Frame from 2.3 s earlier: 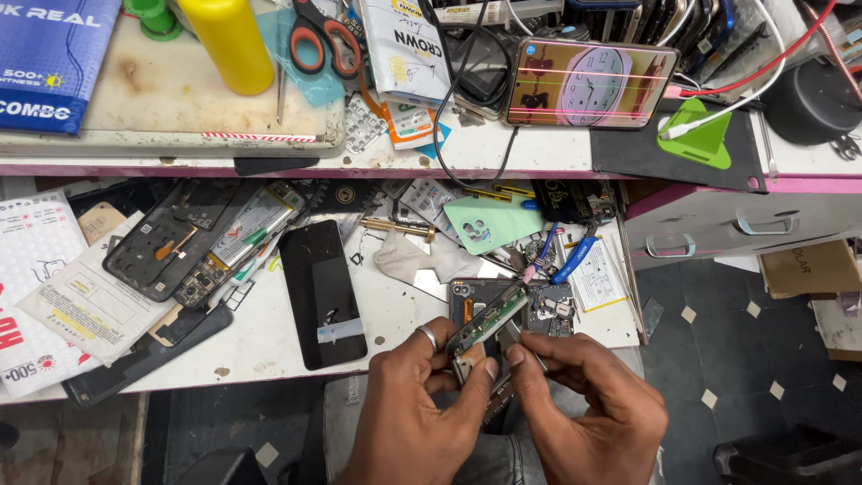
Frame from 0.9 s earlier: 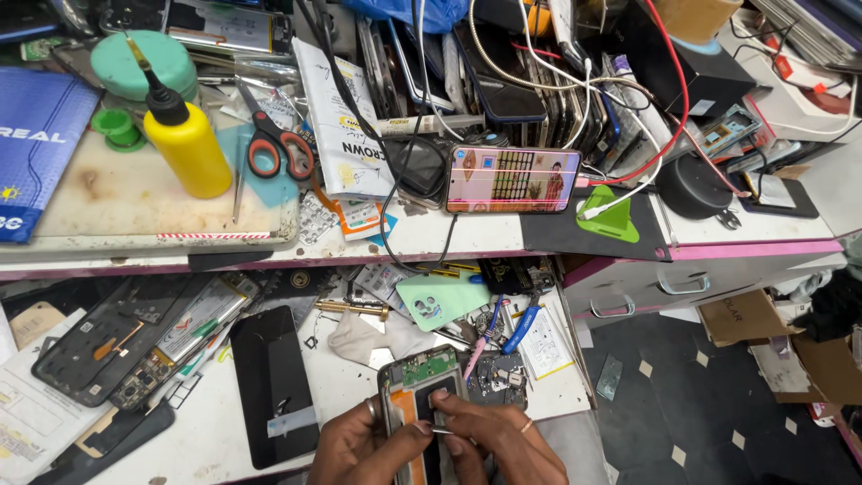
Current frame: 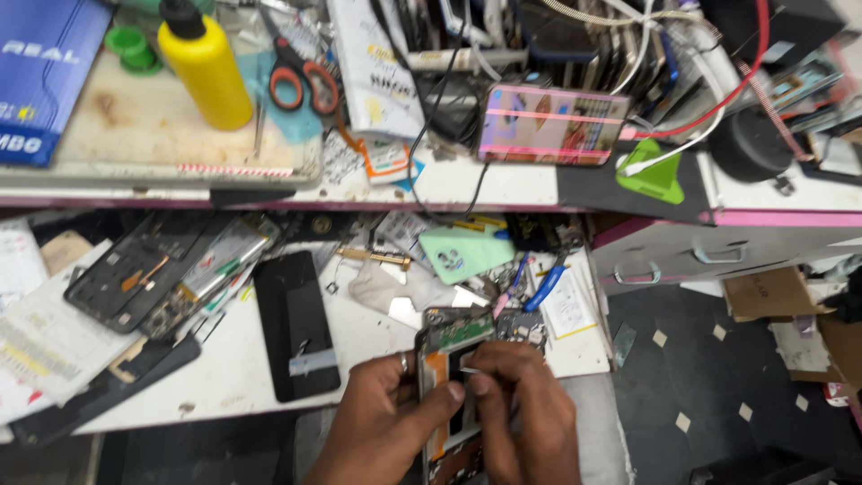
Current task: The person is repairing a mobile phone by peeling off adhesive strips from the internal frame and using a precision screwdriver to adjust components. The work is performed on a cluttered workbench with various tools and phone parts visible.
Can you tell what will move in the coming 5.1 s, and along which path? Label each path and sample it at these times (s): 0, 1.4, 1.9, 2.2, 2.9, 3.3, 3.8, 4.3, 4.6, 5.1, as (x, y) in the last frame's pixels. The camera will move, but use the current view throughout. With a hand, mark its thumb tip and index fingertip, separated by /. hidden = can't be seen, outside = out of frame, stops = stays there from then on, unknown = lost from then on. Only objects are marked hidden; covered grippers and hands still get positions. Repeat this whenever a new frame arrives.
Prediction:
flat metal scraper blade: (469, 372) (484, 364) (487, 361) (488, 364) (496, 365) (497, 370) (505, 368) (496, 369) stops
left hand: (458, 390)/(459, 381) (449, 369)/(459, 361) (451, 370)/(461, 362) (453, 370)/(466, 362) (458, 377)/(469, 367) (459, 379)/(470, 370) (456, 371)/(467, 360) (456, 373)/(467, 358) (459, 376)/(469, 365) (455, 376)/(461, 366)
right hand: (480, 372)/(487, 366) (490, 382)/(507, 363) (497, 376)/(509, 363) (505, 373)/(512, 355) (513, 376)/(516, 356) (516, 380)/(519, 358) (523, 377)/(527, 358) (514, 380)/(518, 358) (514, 383)/(514, 360) (506, 381)/(512, 358)

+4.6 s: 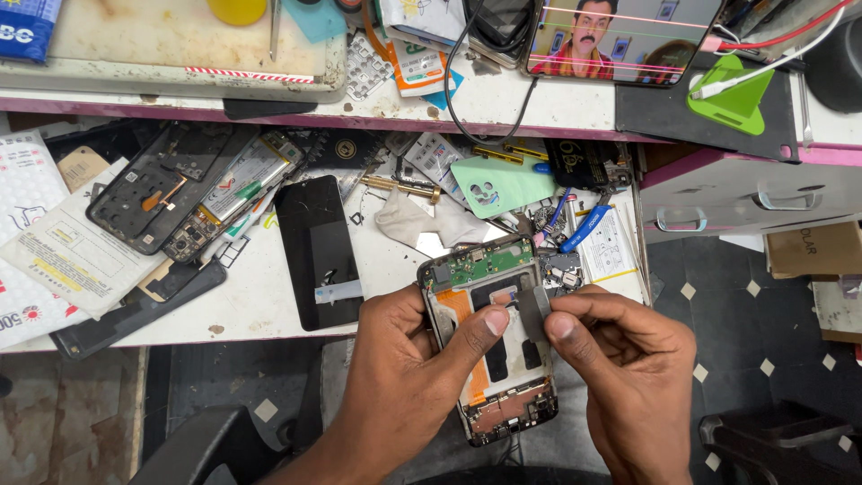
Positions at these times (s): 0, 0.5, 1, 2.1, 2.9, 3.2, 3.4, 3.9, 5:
opened phone frame with green circuit board: (490, 342) (488, 327) (488, 324) (489, 324) (487, 333) (484, 340) (488, 338) (514, 331) (491, 343)
flat metal scraper blade: (535, 311) (529, 310) (536, 310) (531, 306) (541, 306) (553, 309) hidden hidden hidden
left hand: (499, 316)/(510, 305) (496, 315)/(501, 306) (492, 310)/(495, 295) (500, 316)/(501, 303) (496, 315)/(503, 306) (498, 318)/(505, 319) (500, 327)/(504, 322) (505, 350)/(517, 315) (500, 333)/(509, 337)
right hand: (556, 328)/(557, 304) (548, 325)/(554, 302) (557, 321)/(559, 297) (550, 318)/(556, 294) (559, 318)/(567, 284) (557, 316)/(548, 290) (518, 319)/(530, 299) (530, 325)/(539, 321) (612, 292)/(593, 293)

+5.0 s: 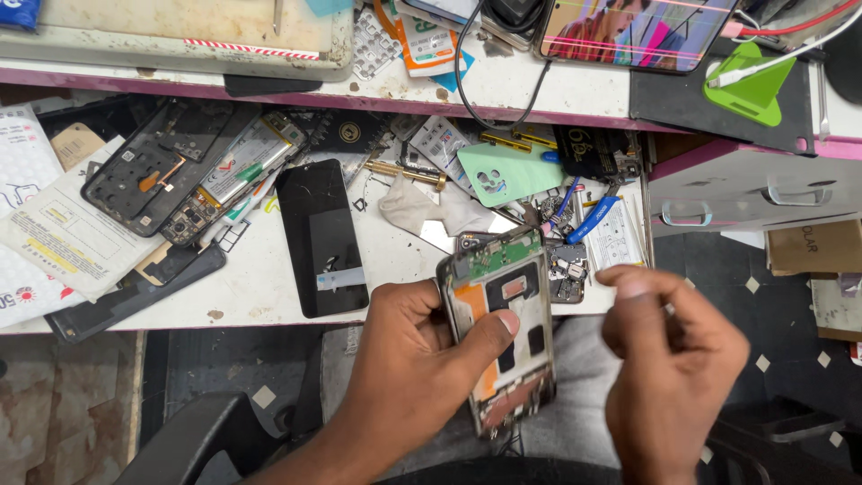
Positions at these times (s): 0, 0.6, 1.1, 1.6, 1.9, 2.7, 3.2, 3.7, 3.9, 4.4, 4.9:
opened phone frame with green circuit board: (498, 333) (506, 345) (506, 338) (514, 331) (517, 331) (514, 340) (521, 345) (519, 357) (521, 342) (517, 354) (517, 352)
flat metal scraper blade: hidden (610, 276) (575, 311) (553, 310) (556, 310) (557, 308) (566, 299) (562, 301) (583, 303) (556, 309) (550, 309)
left hand: (509, 323)/(517, 326) (512, 323)/(522, 307) (516, 322)/(516, 294) (524, 334)/(518, 300) (529, 334)/(525, 301) (520, 339)/(515, 297) (527, 338)/(532, 316) (529, 339)/(525, 334) (530, 336)/(526, 327) (528, 336)/(518, 334) (525, 336)/(529, 313)
right hand: (624, 282)/(603, 282) (612, 278)/(605, 247) (605, 307)/(618, 296) (583, 299)/(597, 292) (589, 299)/(605, 290) (584, 297)/(599, 291) (590, 295)/(606, 275) (588, 290)/(593, 270) (601, 287)/(608, 269) (576, 312)/(594, 295) (568, 308)/(585, 302)

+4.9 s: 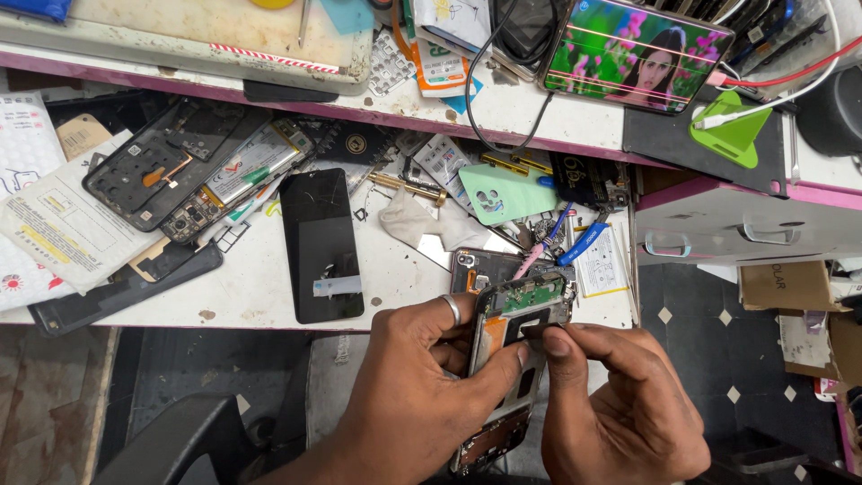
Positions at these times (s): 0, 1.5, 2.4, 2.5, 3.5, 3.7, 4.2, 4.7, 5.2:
opened phone frame with green circuit board: (509, 372) (507, 372) (501, 376) (495, 376) (496, 368) (493, 371) (486, 391) (513, 378) (522, 359)
flat metal scraper blade: (541, 331) (534, 328) (610, 325) (620, 324) hidden hidden hidden (592, 346) (531, 313)
left hand: (518, 356)/(522, 335) (516, 356)/(521, 342) (520, 347)/(520, 356) (514, 349)/(517, 362) (528, 335)/(531, 331) (523, 334)/(531, 330) (505, 322)/(508, 326) (504, 316)/(493, 272) (506, 325)/(493, 273)
right hand: (558, 332)/(575, 327) (557, 323)/(570, 324) (650, 312)/(654, 316) (657, 315)/(662, 316) (522, 377)/(519, 372) (510, 384)/(514, 383) (522, 371)/(517, 376) (602, 353)/(620, 307) (552, 336)/(555, 313)

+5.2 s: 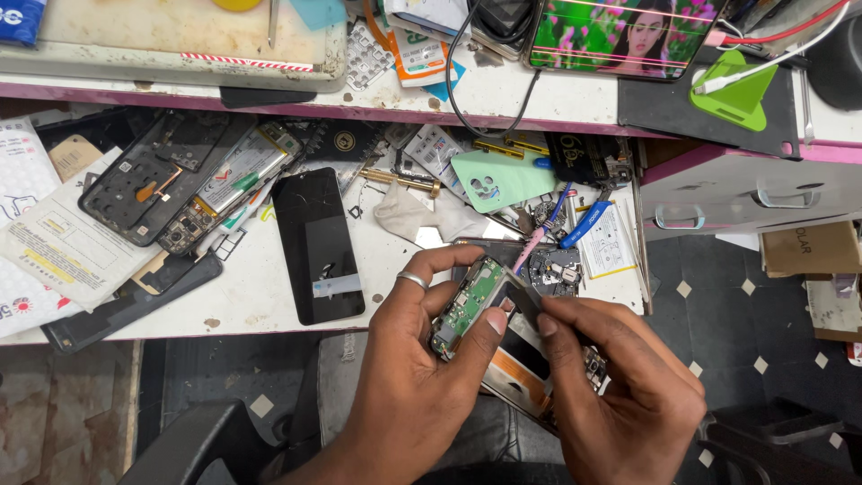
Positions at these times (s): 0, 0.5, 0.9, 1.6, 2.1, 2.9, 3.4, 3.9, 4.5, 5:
opened phone frame with green circuit board: (519, 348) (517, 348) (506, 360) (509, 368) (512, 372) (513, 376) (521, 381) (512, 372) stops
flat metal scraper blade: (527, 300) (523, 302) (523, 302) (527, 312) (528, 316) (532, 321) (526, 327) (536, 315) stops
left hand: (499, 315)/(485, 262) (500, 316)/(489, 260) (502, 322)/(498, 263) (502, 323)/(501, 270) (502, 323)/(501, 270) (508, 330)/(510, 270) (514, 342)/(519, 280) (507, 329)/(510, 273) stops
right hand: (550, 322)/(552, 299) (544, 325)/(547, 292) (539, 324)/(541, 279) (539, 336)/(539, 289) (543, 338)/(539, 287) (552, 332)/(533, 293) (529, 345)/(528, 300) (546, 336)/(555, 300) (534, 338)/(547, 296) (546, 335)/(552, 300)

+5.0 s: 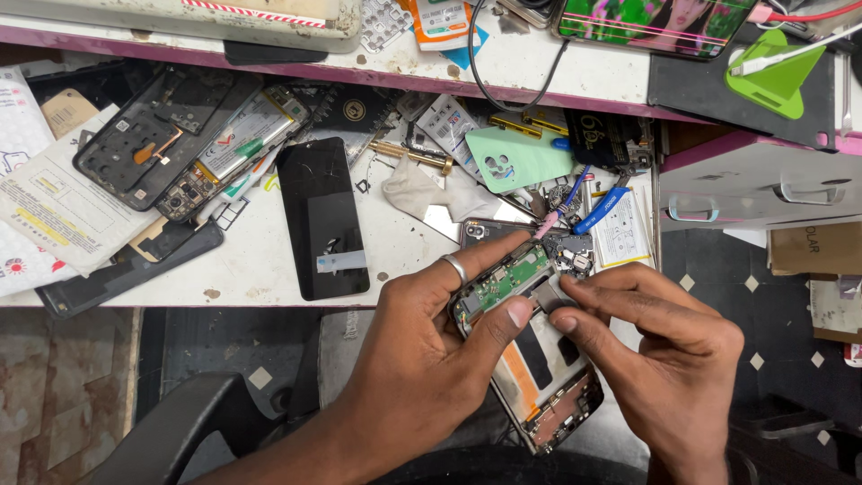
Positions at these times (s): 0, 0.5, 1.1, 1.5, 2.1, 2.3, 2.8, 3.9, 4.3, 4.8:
opened phone frame with green circuit board: (528, 350) (526, 343) (523, 339) (526, 345) (516, 333) (516, 328) (515, 312) (497, 291) (519, 302) (521, 294)
flat metal scraper blade: (551, 296) (542, 288) (543, 289) (539, 291) (535, 293) (528, 294) (532, 291) (515, 322) (514, 319) (508, 309)
left hand: (526, 308)/(530, 247) (519, 308)/(526, 239) (515, 296)/(514, 237) (521, 301)/(525, 240) (517, 306)/(518, 236) (515, 306)/(514, 238) (514, 306)/(507, 244) (478, 265)/(453, 210) (486, 273)/(468, 215) (498, 262)/(480, 208)
right hand: (562, 318)/(571, 282) (555, 310)/(567, 276) (555, 312)/(567, 276) (554, 310)/(563, 280) (540, 319)/(549, 273) (530, 318)/(539, 273) (526, 310)/(538, 291) (529, 334)/(547, 305) (518, 334)/(544, 301) (527, 324)/(540, 290)

